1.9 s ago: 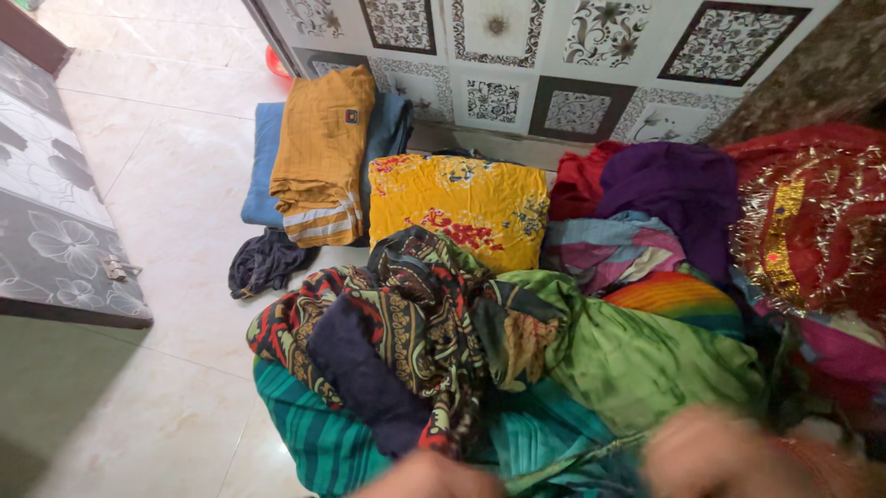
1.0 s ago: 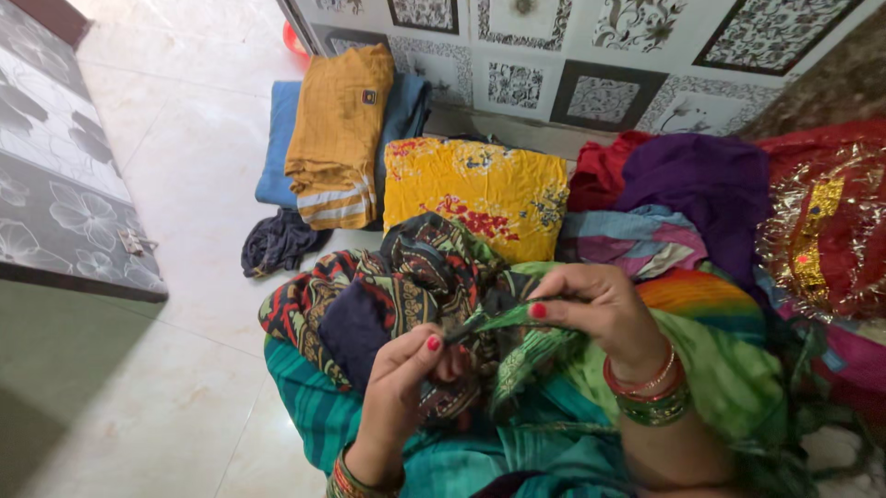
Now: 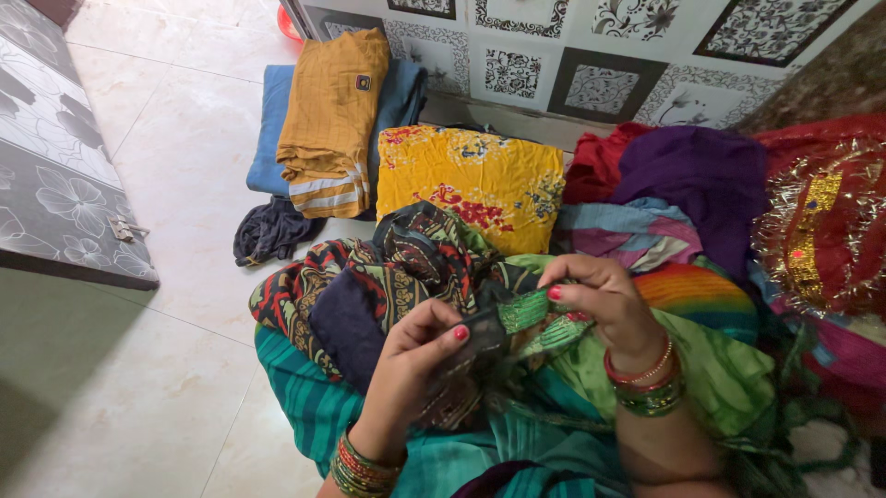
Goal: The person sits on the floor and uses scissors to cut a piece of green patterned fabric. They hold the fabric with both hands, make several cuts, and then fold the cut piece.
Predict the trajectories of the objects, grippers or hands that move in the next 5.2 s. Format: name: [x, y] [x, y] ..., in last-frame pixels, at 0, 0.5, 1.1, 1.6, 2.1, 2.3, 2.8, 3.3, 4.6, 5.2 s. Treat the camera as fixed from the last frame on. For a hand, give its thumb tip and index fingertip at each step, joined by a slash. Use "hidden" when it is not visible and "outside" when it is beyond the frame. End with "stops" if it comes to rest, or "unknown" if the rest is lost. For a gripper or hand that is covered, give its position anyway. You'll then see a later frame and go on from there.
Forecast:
green patterned fabric strip: [525, 311] [533, 317] [528, 328] [514, 346] [523, 324] [523, 322] [511, 327] [519, 318] [527, 332] [513, 330]
left hand: [461, 331]/[458, 331] [467, 351]/[460, 350] [508, 341]/[506, 315] [482, 332]/[489, 317] [480, 328]/[482, 321] [482, 329]/[486, 325] [476, 333]/[485, 338] [496, 351]/[500, 348] [506, 386]/[515, 387] [505, 373]/[504, 354]
right hand: [559, 292]/[545, 288] [569, 289]/[556, 289] [541, 310]/[530, 310] [540, 359]/[530, 338] [504, 326]/[505, 306] [510, 318]/[515, 306] [513, 317]/[511, 314] [521, 328]/[525, 323] [539, 304]/[534, 324] [521, 314]/[513, 326]

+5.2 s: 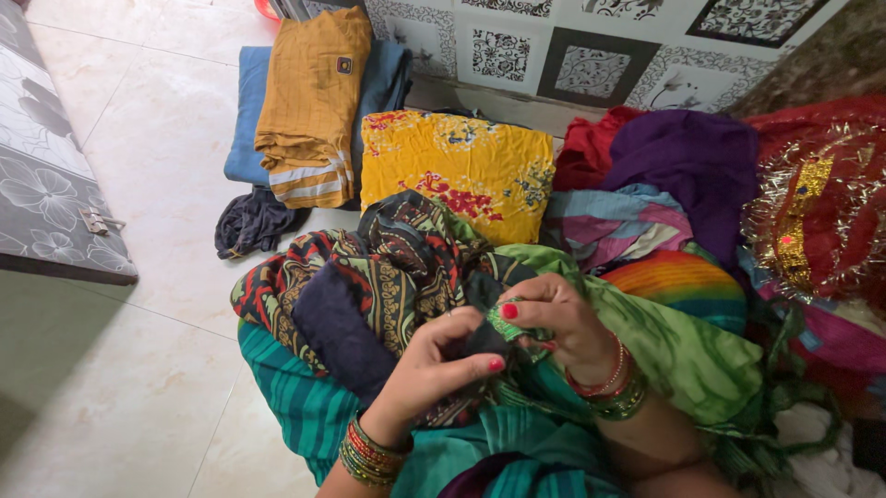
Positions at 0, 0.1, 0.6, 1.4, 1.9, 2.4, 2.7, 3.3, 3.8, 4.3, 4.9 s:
dark multicolored patterned garment: [385, 290] [384, 292] [382, 289] [382, 287] [384, 288] [384, 288] [383, 288] [384, 290] [388, 290] [395, 294] [408, 294]
green patterned fabric strip: [505, 324] [500, 320] [488, 301] [471, 295] [471, 296] [467, 301] [463, 308] [464, 311] [464, 289] [485, 295] [491, 296]
left hand: [498, 367]/[496, 348] [496, 359]/[489, 347] [481, 342]/[482, 332] [473, 334]/[462, 333] [469, 332]/[467, 327] [469, 339]/[451, 340] [461, 337]/[462, 335] [476, 355]/[450, 363] [458, 340]/[465, 333] [452, 356]/[465, 349] [436, 347]/[446, 342]
right hand: [513, 308]/[505, 320] [511, 305]/[502, 317] [501, 283]/[504, 272] [491, 314]/[495, 305] [492, 322]/[489, 310] [502, 293]/[509, 286] [494, 315]/[486, 295] [490, 293]/[477, 286] [483, 279]/[471, 270] [497, 279]/[480, 273] [494, 280]/[478, 276]

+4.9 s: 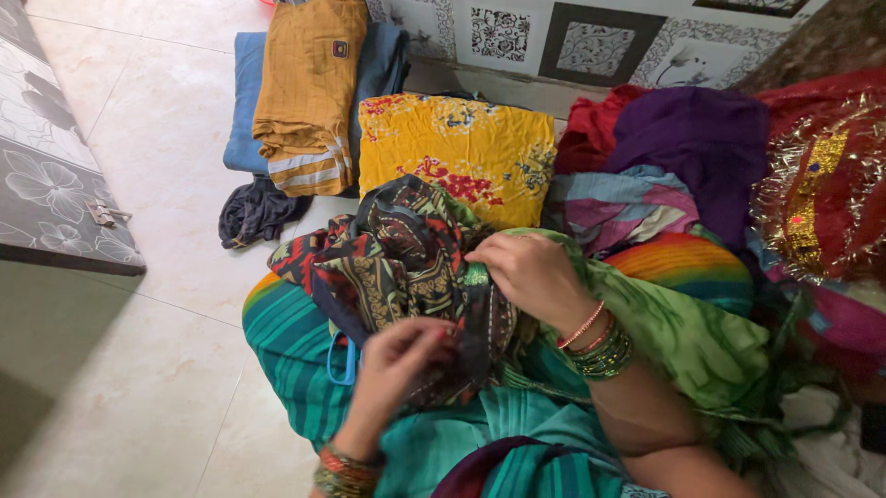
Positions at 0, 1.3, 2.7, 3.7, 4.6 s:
dark multicolored patterned garment: [404, 279] [418, 310] [418, 310] [385, 314] [385, 308]
green patterned fabric strip: [476, 274] [457, 261] [457, 261] [344, 268] [352, 275]
blue-handled scissors: [346, 346] [393, 220] [519, 170] [448, 252] [483, 339]
left hand: [431, 331]/[441, 327] [359, 294]/[356, 246] [408, 246]/[415, 253] [327, 250]/[328, 238] [373, 261]/[373, 251]
right hand: [488, 265]/[472, 261] [470, 285]/[458, 272] [516, 246]/[488, 190] [496, 330]/[436, 275] [501, 397]/[494, 324]

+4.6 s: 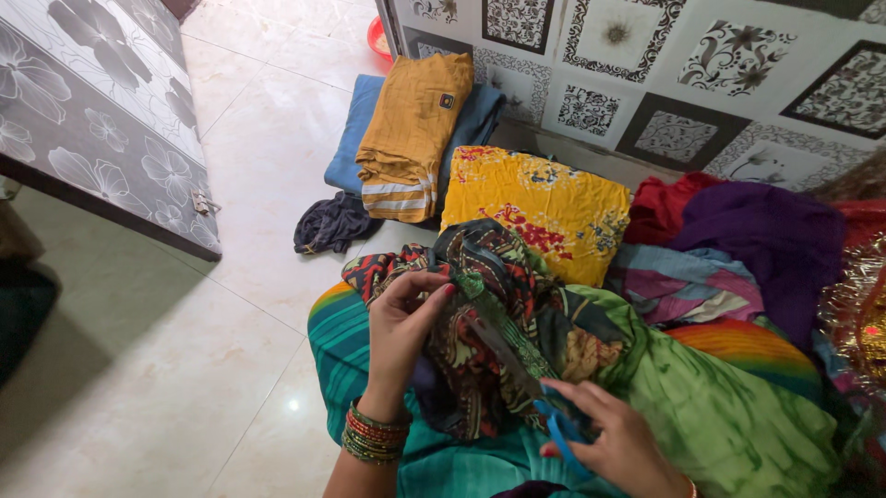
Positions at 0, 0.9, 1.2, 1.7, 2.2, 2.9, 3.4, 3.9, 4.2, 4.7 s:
dark multicolored patterned garment: [457, 339] [465, 342] [469, 342] [469, 346] [470, 346] [472, 347] [472, 351] [474, 352] stops
green patterned fabric strip: [487, 304] [500, 302] [506, 302] [506, 305] [509, 310] [516, 310] [518, 318] [529, 340] hidden hidden
blue-handled scissors: [533, 387] [538, 381] [539, 377] [538, 375] [533, 378] [535, 369] [535, 367] [531, 379] [532, 389] [540, 401]
left hand: [445, 291]/[445, 283] [464, 299]/[464, 291] [475, 307]/[476, 300] [480, 310]/[481, 304] [479, 310]/[480, 301] [483, 313]/[484, 309] [486, 317]/[491, 303] [490, 319]/[492, 292] [492, 328]/[506, 301] [498, 332]/[513, 325]
right hand: [543, 451]/[544, 375] [555, 436]/[551, 374] [556, 426]/[552, 373] [539, 434]/[549, 363] [526, 443]/[539, 359] [530, 420]/[547, 354] [540, 404]/[551, 364] [536, 436]/[540, 383] [544, 461]/[529, 403] [576, 497]/[519, 394]

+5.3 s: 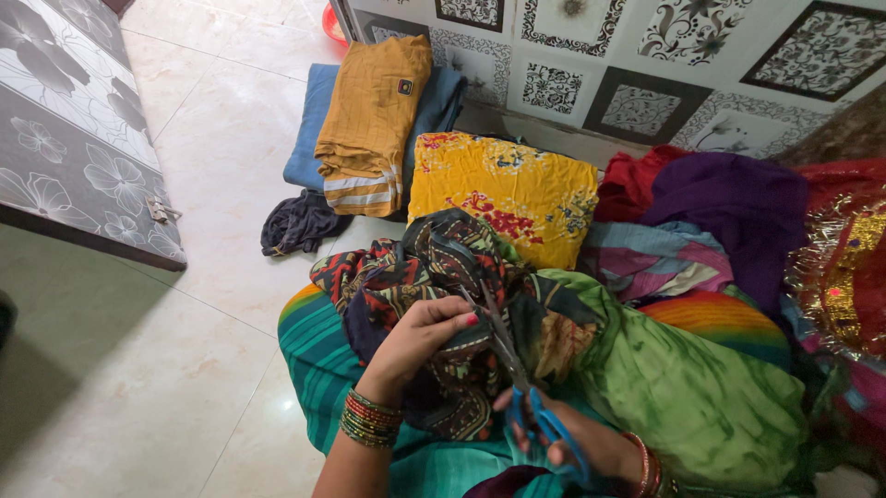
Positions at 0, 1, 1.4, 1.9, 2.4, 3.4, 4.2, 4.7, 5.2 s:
dark multicolored patterned garment: [454, 349] [459, 352] [460, 351] [461, 351] [460, 352] [459, 353] [463, 354] [457, 341] [440, 332]
blue-handled scissors: [519, 376] [525, 376] [522, 380] [523, 380] [520, 379] [522, 385] [520, 383] [518, 361] [495, 345]
left hand: [473, 319]/[482, 326] [478, 321]/[480, 325] [478, 321]/[482, 319] [483, 322]/[484, 320] [475, 322]/[477, 315] [478, 325]/[484, 315] [475, 331]/[487, 313] [448, 306]/[459, 284] [423, 297]/[427, 287]
right hand: [558, 455]/[497, 407] [565, 449]/[504, 414] [533, 453]/[514, 418] [533, 465]/[511, 419] [522, 452]/[518, 422] [538, 468]/[515, 430] [519, 451]/[517, 430] [518, 408]/[507, 380] [479, 410]/[469, 292]

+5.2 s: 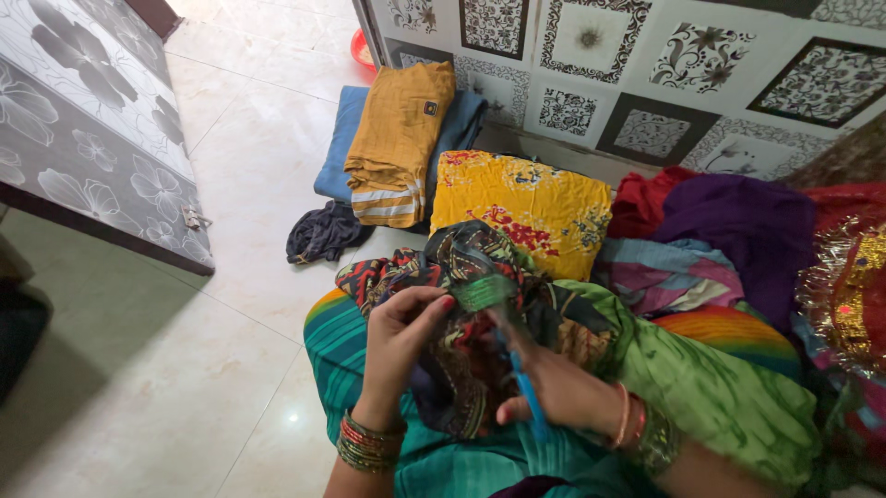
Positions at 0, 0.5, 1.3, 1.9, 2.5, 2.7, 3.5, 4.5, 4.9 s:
green patterned fabric strip: [483, 292] [457, 294] [457, 297] [469, 304] [470, 298] [470, 298] [479, 320] stops
blue-handled scissors: [512, 353] [492, 338] [489, 360] [487, 351] [488, 348] [487, 348] [488, 355] [505, 333] [559, 270]
left hand: [445, 305]/[448, 296] [428, 296]/[431, 295] [422, 300]/[422, 274] [435, 299]/[432, 279] [444, 307]/[439, 295] [446, 310]/[443, 299] [448, 315]/[451, 279] [440, 322]/[457, 315] [425, 315]/[429, 305]
right hand: [496, 414]/[489, 302] [488, 382]/[472, 347] [510, 408]/[471, 379] [496, 400]/[474, 370] [492, 396]/[481, 371] [489, 396]/[482, 375] [502, 410]/[487, 388] [527, 379]/[496, 368] [537, 319]/[552, 271]

